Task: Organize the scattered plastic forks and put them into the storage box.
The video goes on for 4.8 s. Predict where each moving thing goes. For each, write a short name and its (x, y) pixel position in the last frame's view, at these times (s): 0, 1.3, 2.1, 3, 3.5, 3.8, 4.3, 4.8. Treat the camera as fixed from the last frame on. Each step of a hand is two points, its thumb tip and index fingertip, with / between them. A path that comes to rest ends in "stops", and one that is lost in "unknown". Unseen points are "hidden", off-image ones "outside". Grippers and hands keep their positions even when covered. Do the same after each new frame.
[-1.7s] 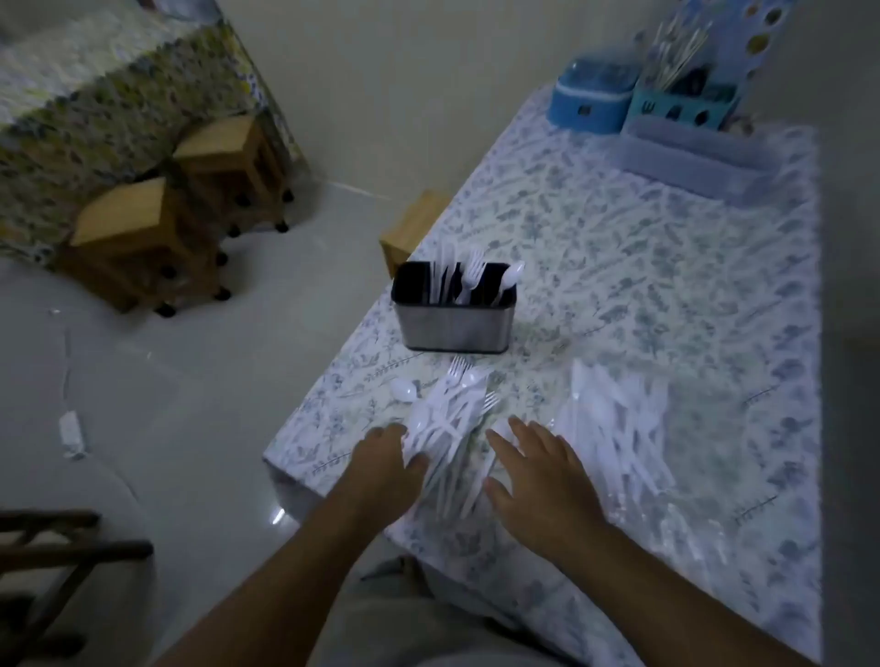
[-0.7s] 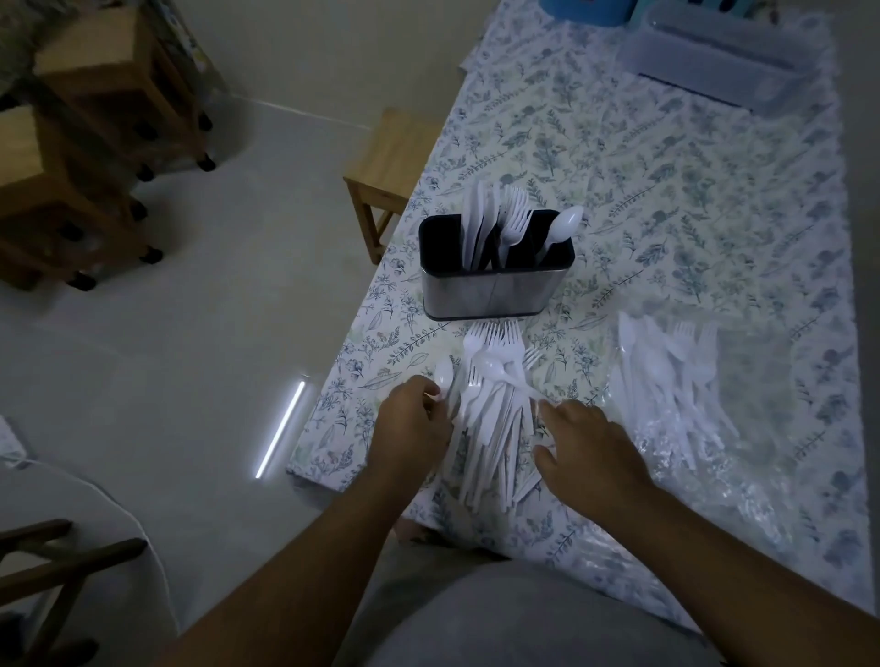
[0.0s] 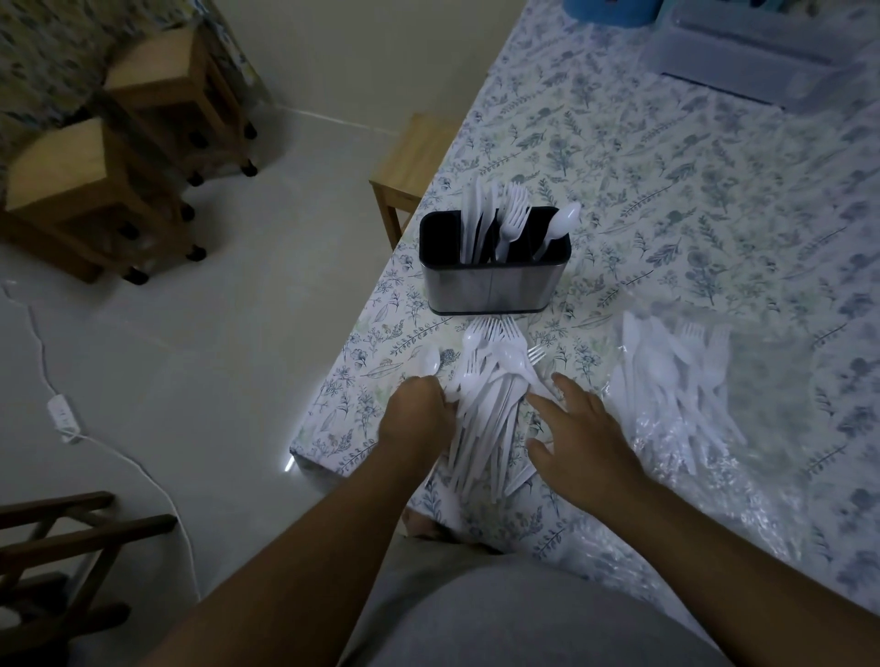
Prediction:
bunch of white plastic knives: (481, 426) (543, 428) (573, 441) (570, 445) (550, 431) (582, 434) (596, 434) (585, 436)
white plastic spoon: (429, 371) (435, 425) stops
left hand: (451, 400)/(437, 413) (521, 433)/(521, 431) (510, 449)/(492, 431) (503, 450)/(480, 456) (544, 459)/(532, 477) (545, 445)/(543, 461) (516, 445)/(501, 446) (533, 462)/(527, 475)
right hand: (528, 436)/(529, 390) (540, 396)/(524, 387) (563, 425)/(550, 427) (556, 425)/(547, 429) (525, 434)/(519, 441) (559, 422)/(552, 436) (568, 435)/(567, 435) (544, 426)/(546, 441)

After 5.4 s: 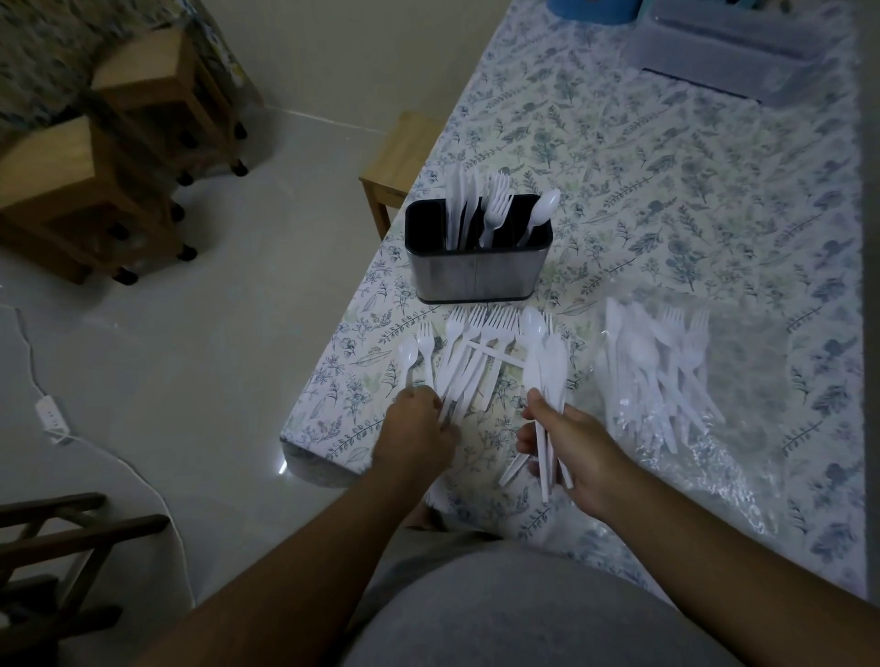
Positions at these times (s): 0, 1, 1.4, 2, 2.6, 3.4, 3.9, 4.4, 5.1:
bunch of white plastic knives: (549, 406) (556, 408) (558, 410) (553, 416) (558, 412) (580, 402) (612, 411) (563, 399) (560, 314)
left hand: (456, 422)/(441, 405) (478, 427)/(462, 432) (481, 430)/(467, 424) (519, 439)/(518, 445) (461, 424)/(449, 415) (533, 416)/(546, 412) (483, 453)/(478, 451) (532, 431)/(545, 425) (517, 348)/(550, 351)
right hand: (526, 391)/(517, 414) (529, 399)/(529, 417) (531, 402)/(532, 420) (524, 410)/(520, 423) (537, 409)/(530, 415) (545, 394)/(537, 408) (585, 401)/(574, 416) (535, 391)/(532, 399) (523, 330)/(519, 333)

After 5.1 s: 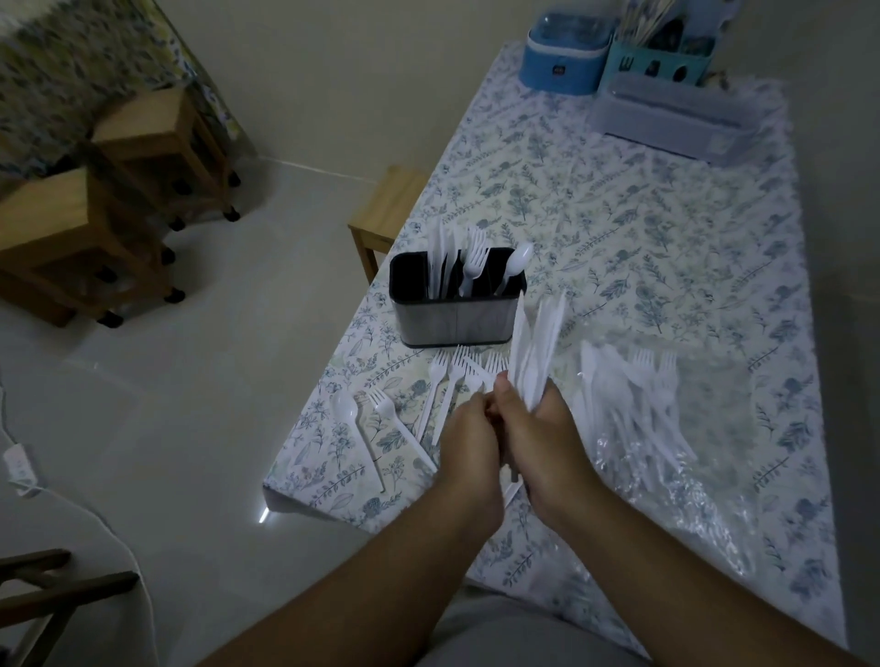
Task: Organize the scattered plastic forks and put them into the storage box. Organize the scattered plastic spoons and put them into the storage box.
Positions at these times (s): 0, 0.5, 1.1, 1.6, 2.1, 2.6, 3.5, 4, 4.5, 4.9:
bunch of white plastic knives: (533, 360) (515, 367) (462, 284) (444, 224) (439, 259) stops
bunch of white plastic forks: (461, 381) (461, 381) (461, 381) (461, 381) (461, 381) (461, 381) (461, 381) (447, 422) (482, 412) (503, 427)
white plastic spoon: (360, 439) (360, 439) (360, 439) (360, 439) (360, 439) (347, 414) hidden hidden (439, 410) (439, 410)
left hand: (494, 394)/(526, 395) (514, 395)/(527, 380) (459, 300)/(466, 269) (437, 245)/(439, 219) (394, 313)/(391, 286) (363, 434)/(359, 449) (404, 404)/(393, 399) (414, 388)/(406, 392) (451, 371)/(452, 378) (434, 361)/(433, 366)
right hand: (499, 377)/(496, 379) (529, 382)/(491, 411) (473, 290)/(454, 291) (454, 240)/(444, 249) (469, 294)/(475, 272) (437, 442)/(430, 430) (465, 435)/(454, 425) (466, 433)/(452, 422) (485, 407)/(475, 393) (499, 411)/(492, 397)

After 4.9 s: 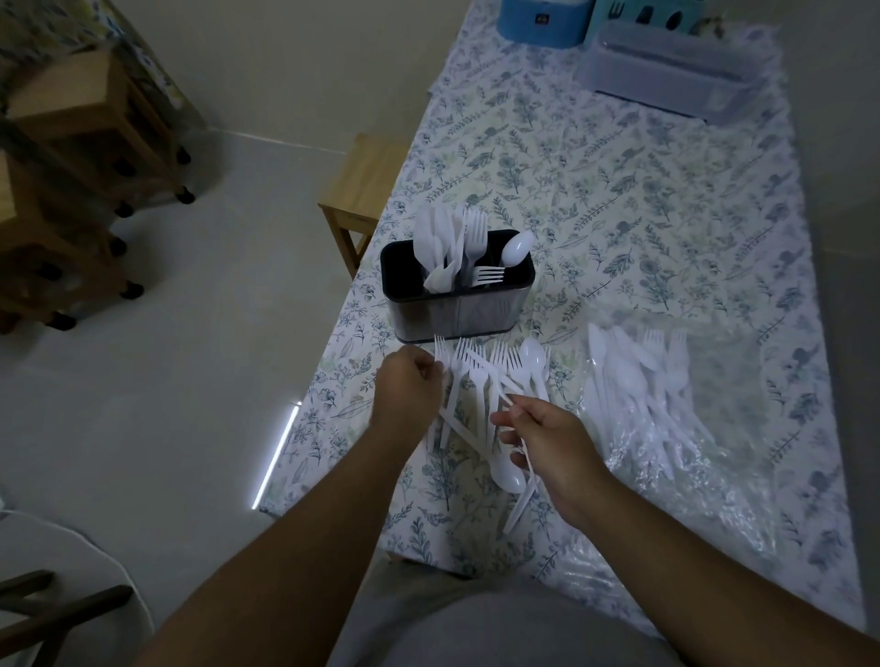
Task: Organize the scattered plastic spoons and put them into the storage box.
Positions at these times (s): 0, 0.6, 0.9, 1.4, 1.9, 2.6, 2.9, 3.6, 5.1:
bunch of white plastic forks: (517, 426) (499, 405) (516, 441) (526, 450) (521, 412) (543, 445) (533, 442) (550, 448) (576, 432)
left hand: (436, 359)/(436, 364) (491, 389)/(489, 394) (502, 409)/(506, 416) (452, 386)/(446, 377) (506, 397)/(514, 380) (468, 390)/(459, 381) (504, 424)/(497, 413) (505, 406)/(494, 399) (562, 444)/(561, 424)
right hand: (513, 410)/(502, 394) (501, 404)/(498, 380) (510, 438)/(516, 416) (515, 433)/(522, 414) (516, 405)/(521, 384) (533, 435)/(543, 420) (522, 427)/(527, 409) (538, 441)/(548, 425) (566, 433)/(572, 415)

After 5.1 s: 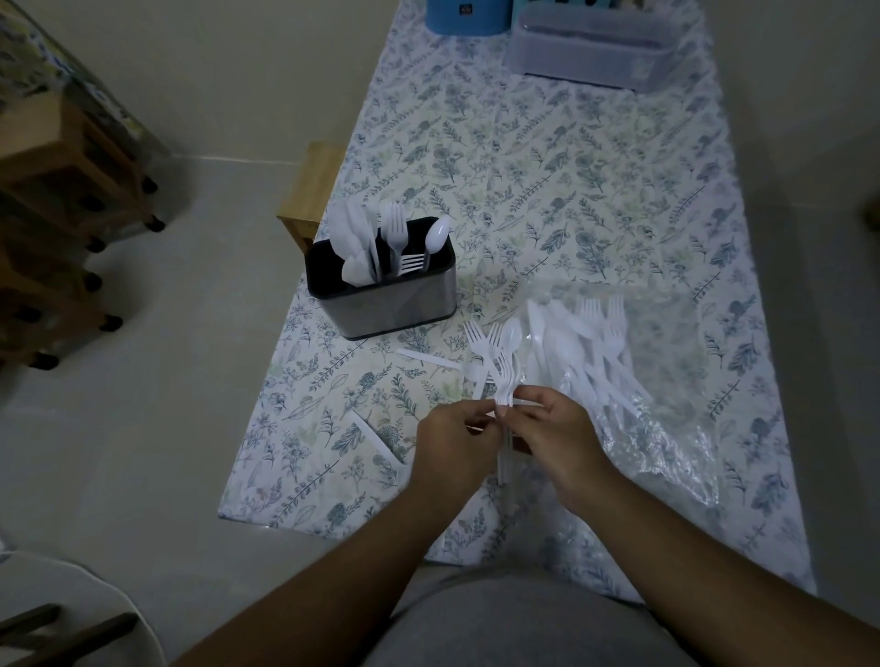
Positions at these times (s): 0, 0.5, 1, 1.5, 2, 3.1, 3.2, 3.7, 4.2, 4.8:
bunch of white plastic forks: (505, 406) (529, 401) (514, 397) (520, 409) (507, 422) (510, 407) (503, 411) (519, 419) (497, 413) (478, 391)
left hand: (495, 419)/(496, 400) (499, 354)/(482, 360) (495, 392)/(498, 382) (501, 403)/(509, 394) (496, 410)/(499, 407) (497, 428)/(498, 391) (493, 426)/(493, 392) (447, 377)/(457, 368) (485, 409)/(487, 386) (482, 399)/(476, 384)
right hand: (499, 407)/(509, 391) (520, 401)/(521, 392) (506, 396)/(505, 384) (512, 411)/(506, 401) (504, 418)/(496, 412) (502, 404)/(495, 396) (495, 405)/(490, 395) (512, 413)/(514, 402) (487, 414)/(487, 417) (482, 407)/(468, 398)

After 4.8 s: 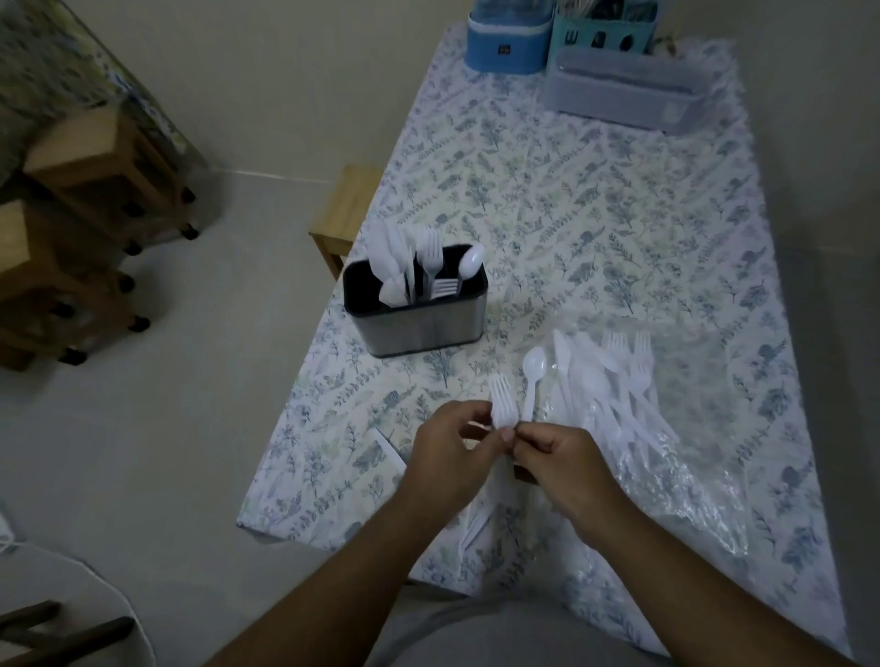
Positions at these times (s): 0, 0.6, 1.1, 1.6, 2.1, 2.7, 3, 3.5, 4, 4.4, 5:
bunch of white plastic forks: (505, 419) (441, 222) (431, 259) (433, 265) (433, 265) (433, 265) (433, 265) (433, 265) (433, 265) (433, 265) hidden
white plastic spoon: (395, 458) (395, 458) (395, 458) (412, 495) (530, 453) (568, 496) (579, 481) (583, 472) (539, 449) (513, 426) (474, 233)
white plastic spoon: (531, 388) (531, 388) (531, 388) (531, 388) (531, 388) (531, 388) (536, 388) (535, 424) (538, 447) (514, 426) (474, 235)
left hand: (510, 428)/(505, 413) (433, 235)/(432, 205) (410, 272)/(411, 229) (407, 496)/(411, 478) (518, 460)/(516, 459) (551, 443)/(533, 446) (537, 406)/(531, 414) (527, 449)/(528, 408) (524, 461)/(524, 400) (505, 415)/(516, 429) (470, 232)/(482, 223)
right hand: (509, 436)/(495, 427) (437, 239)/(437, 217) (435, 289)/(436, 262) (483, 443)/(473, 436) (540, 444)/(536, 453) (556, 470)/(538, 451) (569, 453)/(548, 444) (579, 457)/(555, 435) (539, 435)/(521, 413) (514, 426)/(512, 402) (477, 242)/(484, 201)

